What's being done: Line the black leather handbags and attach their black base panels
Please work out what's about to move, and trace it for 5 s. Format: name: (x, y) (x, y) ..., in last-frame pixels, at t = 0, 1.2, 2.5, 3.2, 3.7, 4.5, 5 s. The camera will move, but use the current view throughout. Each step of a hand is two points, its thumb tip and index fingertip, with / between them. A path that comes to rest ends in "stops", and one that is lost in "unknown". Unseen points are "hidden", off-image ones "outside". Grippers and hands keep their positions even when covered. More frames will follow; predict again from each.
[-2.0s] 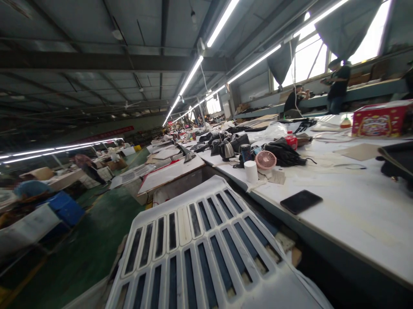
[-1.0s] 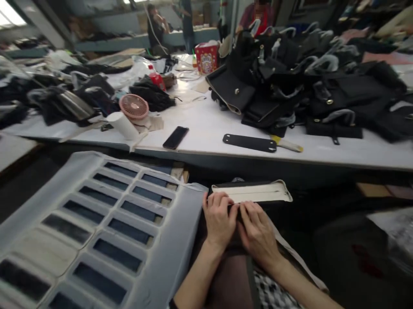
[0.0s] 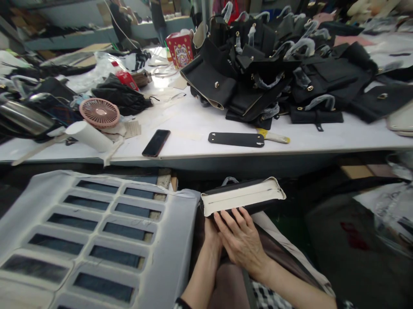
black leather handbag with cream base: (243, 201) (242, 200) (241, 199) (240, 199) (242, 200) (252, 185) (244, 200)
yellow notched scraper with wrapped handle: (272, 136) (272, 136) (272, 136) (272, 136) (272, 136) (272, 136) (282, 140)
right hand: (222, 234)/(214, 214) (291, 203)/(293, 194) (278, 180)/(273, 191) (277, 185)/(270, 185) (279, 188)/(272, 186) (286, 144)/(285, 138) (288, 144)/(285, 139)

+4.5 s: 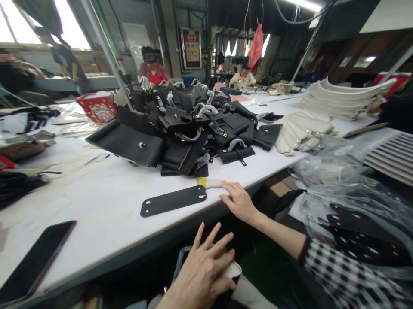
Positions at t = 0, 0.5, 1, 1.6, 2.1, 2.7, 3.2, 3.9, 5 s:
black leather handbag with cream base: (200, 279) outside outside outside outside outside outside outside (198, 303)
yellow notched scraper with wrapped handle: (212, 183) (221, 185) (277, 269) (263, 292) (260, 292) (255, 296) (243, 299) outside (241, 259)
left hand: (235, 289)/(239, 255) (234, 290)/(236, 256) (234, 288)/(235, 256) (231, 282)/(235, 255) (229, 282)/(235, 256) (224, 272)/(234, 254) (224, 276)/(232, 254) (239, 271)/(221, 224) (218, 251)/(221, 253)
right hand: (222, 197)/(220, 188) (226, 190)/(223, 184) (260, 256)/(267, 268) (243, 274)/(251, 295) (241, 273)/(250, 298) (236, 273)/(249, 307) (228, 268)/(232, 308) (224, 279)/outside (231, 254)/(225, 249)

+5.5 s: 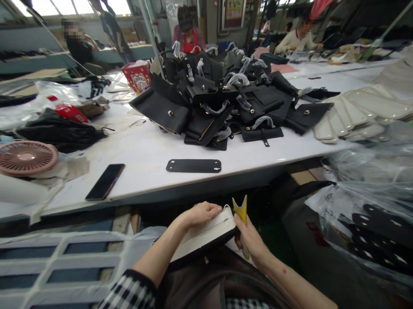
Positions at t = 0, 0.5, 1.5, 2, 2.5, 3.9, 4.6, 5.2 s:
yellow notched scraper with wrapped handle: (244, 211) (247, 203) (235, 197) (236, 197) (238, 201) (248, 214) (233, 211) (241, 207)
left hand: (223, 208)/(222, 219) (222, 208)/(223, 209) (220, 207)/(224, 197) (220, 208)/(225, 200) (220, 208)/(223, 207) (245, 206)/(244, 212) (227, 209)/(230, 209) (226, 208)/(229, 206)

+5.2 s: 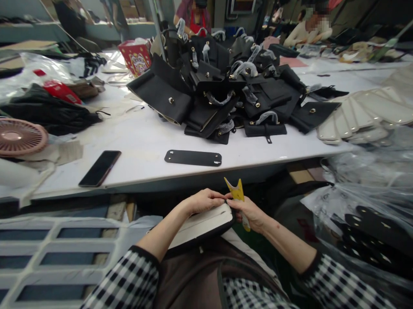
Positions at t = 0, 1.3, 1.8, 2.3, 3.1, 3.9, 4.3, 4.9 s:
black leather handbag with cream base: (197, 228) hidden (206, 225) (198, 227) (189, 228) (190, 229) (192, 230) (197, 225)
yellow notched scraper with wrapped handle: (240, 203) (198, 207) (162, 210) (149, 218) (148, 217) (163, 217) (167, 218) (172, 210)
right hand: (228, 201)/(227, 199) (189, 203)/(201, 202) (141, 215)/(161, 209) (121, 237)/(147, 221) (121, 238)/(147, 223) (136, 235)/(159, 223) (142, 232)/(164, 222) (148, 224)/(168, 216)

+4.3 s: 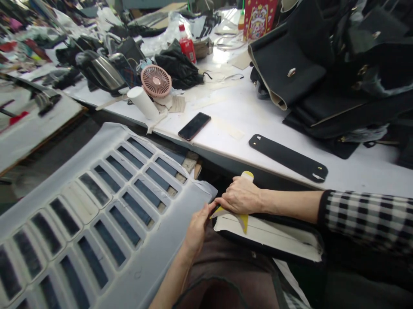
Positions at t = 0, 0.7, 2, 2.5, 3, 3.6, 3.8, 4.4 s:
yellow notched scraper with wrapped handle: (239, 203) (247, 198) (213, 274) (211, 262) (209, 261) (215, 261) (221, 261) (237, 268)
left hand: (212, 205)/(221, 201) (222, 205)/(225, 199) unknown
right hand: (217, 202)/(232, 204) (223, 198)/(237, 201) (208, 234)/(200, 248) (211, 228)/(200, 239) (209, 228)/(199, 238) (213, 228)/(202, 240) (215, 228)/(205, 240) (236, 238)/(214, 247)

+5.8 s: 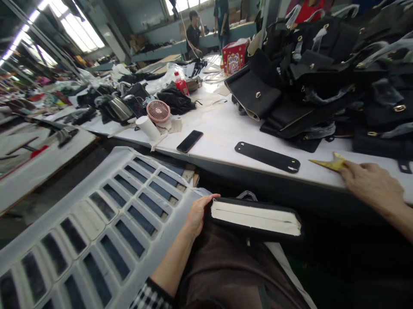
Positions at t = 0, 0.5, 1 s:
right hand: (342, 171)/(344, 166) (227, 195)/(225, 198) (212, 199)/(215, 199)

